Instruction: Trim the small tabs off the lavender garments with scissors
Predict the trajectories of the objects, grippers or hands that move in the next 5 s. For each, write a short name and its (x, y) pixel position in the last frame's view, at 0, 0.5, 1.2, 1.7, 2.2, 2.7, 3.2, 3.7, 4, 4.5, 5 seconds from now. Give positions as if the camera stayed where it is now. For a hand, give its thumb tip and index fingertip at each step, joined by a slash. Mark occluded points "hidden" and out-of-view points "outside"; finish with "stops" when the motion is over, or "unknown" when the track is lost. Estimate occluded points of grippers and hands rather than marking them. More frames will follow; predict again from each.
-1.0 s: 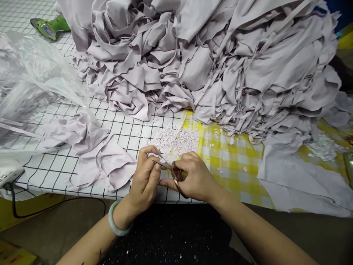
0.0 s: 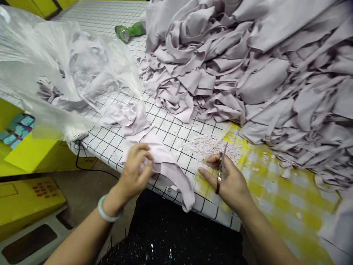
metal scissors: (222, 166) (160, 168) (196, 149) (183, 143) (196, 166) (203, 169) (213, 170) (238, 170) (197, 169) (183, 151) (192, 125)
lavender garment: (163, 163) (147, 154) (159, 163) (166, 163) (162, 152) (171, 151) (178, 148) (175, 159) (169, 163) (158, 168) (161, 160)
left hand: (155, 166)/(157, 164) (144, 166)/(144, 171) (166, 175)/(177, 179) (166, 164)/(170, 172) (181, 154)/(186, 166) (199, 158)/(200, 169) (212, 159)/(216, 170) (178, 172)/(178, 176) (152, 154)/(161, 148) (141, 135)/(139, 137) (146, 151)/(148, 143)
right hand: (199, 168)/(209, 163) (154, 174)/(156, 168) (168, 152)/(176, 150) (161, 156)/(171, 152) (181, 173)/(193, 175) (190, 176)/(207, 183) (201, 173)/(219, 186) (213, 170)/(222, 166) (179, 172)/(189, 165) (168, 157)/(175, 148) (177, 130)/(183, 127)

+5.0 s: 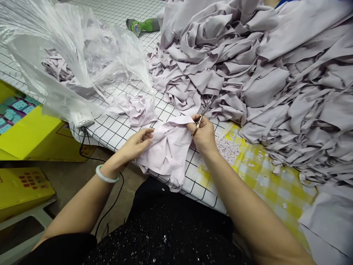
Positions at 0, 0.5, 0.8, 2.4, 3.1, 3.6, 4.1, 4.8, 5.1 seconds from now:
metal scissors: (201, 119) (209, 105) (177, 144) (336, 113) (182, 112) (169, 123) (198, 159) (209, 162) (226, 163)
lavender garment: (168, 149) (169, 147) (161, 151) hidden hidden hidden hidden hidden hidden
lavender garment: (134, 108) (134, 108) (134, 108) (135, 107) (146, 121) (149, 130) (154, 133) (161, 136) (165, 138)
left hand: (154, 140)/(155, 134) (151, 154)/(150, 157) (154, 156)/(151, 152) (152, 115)/(148, 106) (151, 129)/(150, 130) (163, 129)/(171, 141) (193, 144)/(194, 159) (206, 150)/(208, 162) (218, 154)/(217, 167)
right hand: (186, 123)/(191, 120) (191, 103)/(197, 108) (164, 152)/(167, 141) (298, 108)/(305, 97) (162, 126)/(166, 126) (155, 133)/(161, 137) (185, 166)/(202, 171) (196, 164)/(216, 176) (215, 164)/(230, 181)

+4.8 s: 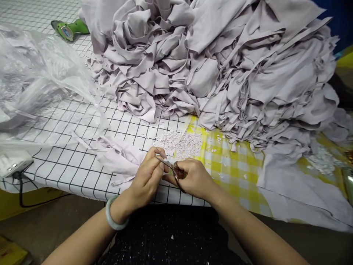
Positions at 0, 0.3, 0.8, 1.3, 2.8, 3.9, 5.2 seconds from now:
metal scissors: (174, 169) (191, 162) (174, 164) (131, 159) (135, 151) (179, 162) (189, 179)
lavender garment: (119, 158) (129, 157) (130, 172) (101, 187) (95, 178) (144, 165) (147, 161)
left hand: (163, 162)/(169, 174) (177, 161)/(180, 174) (98, 166)/(107, 159) (91, 170)/(96, 172) (108, 178)/(118, 183) (155, 154)/(162, 163) (179, 168)/(181, 180)
right hand: (162, 177)/(184, 181) (180, 169)/(199, 178) (158, 173)/(166, 165) (113, 176)/(119, 170) (113, 163)/(119, 157) (162, 172)/(165, 170) (175, 189)/(193, 190)

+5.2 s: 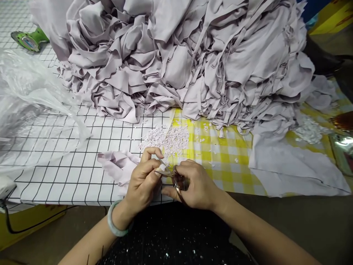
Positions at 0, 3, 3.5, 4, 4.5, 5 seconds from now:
clear plastic bag: (28, 110) hidden outside outside stops
bunch of lavender garments: hidden hidden (5, 97) (7, 105) (26, 165) (53, 162)
right hand: (159, 190)/(180, 187) (100, 141)/(87, 146) outside outside (36, 171)/(17, 160) (76, 149)/(72, 152)

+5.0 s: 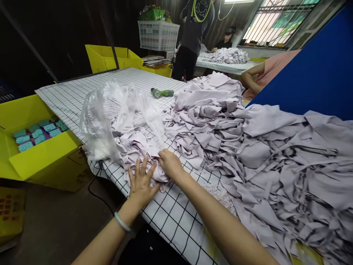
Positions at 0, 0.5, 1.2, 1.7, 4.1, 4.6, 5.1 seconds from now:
metal scissors: hidden hidden outside outside outside (257, 255) (224, 235)
lavender garment: hidden hidden (264, 215) outside outside stops
lavender garment: hidden (175, 149) (176, 206) (195, 217) hidden (194, 210) (192, 206)
right hand: (159, 156)/(156, 157) (189, 128)/(181, 139) (272, 246)/(268, 234) outside outside (262, 259)/(253, 247) (222, 247)/(235, 246)

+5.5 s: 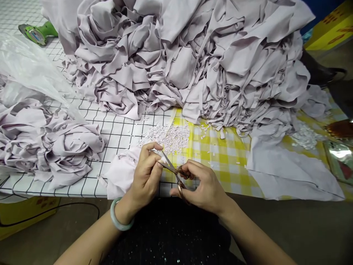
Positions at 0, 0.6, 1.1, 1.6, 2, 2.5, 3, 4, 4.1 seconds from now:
metal scissors: (176, 172) (181, 169) (187, 169) (185, 184) (164, 197) (115, 216) (125, 175) (160, 169) (161, 169)
lavender garment: (121, 173) (127, 171) (129, 171) (139, 180) (133, 182) (131, 182) (122, 188) (126, 185) (127, 184)
left hand: (160, 161)/(165, 171) (166, 163)/(172, 171) (172, 162)/(178, 170) (126, 159)/(134, 159) (105, 189)/(105, 188) (113, 204)/(111, 207) (112, 217)/(120, 232) (142, 163)/(151, 177) (143, 163)/(152, 178)
right hand: (169, 187)/(184, 180) (171, 182)/(186, 178) (178, 181)/(194, 183) (171, 182)/(178, 176) (158, 187)/(166, 177) (126, 210)/(131, 192) (121, 180)/(134, 161) (153, 182)/(163, 169) (154, 183)/(165, 171)

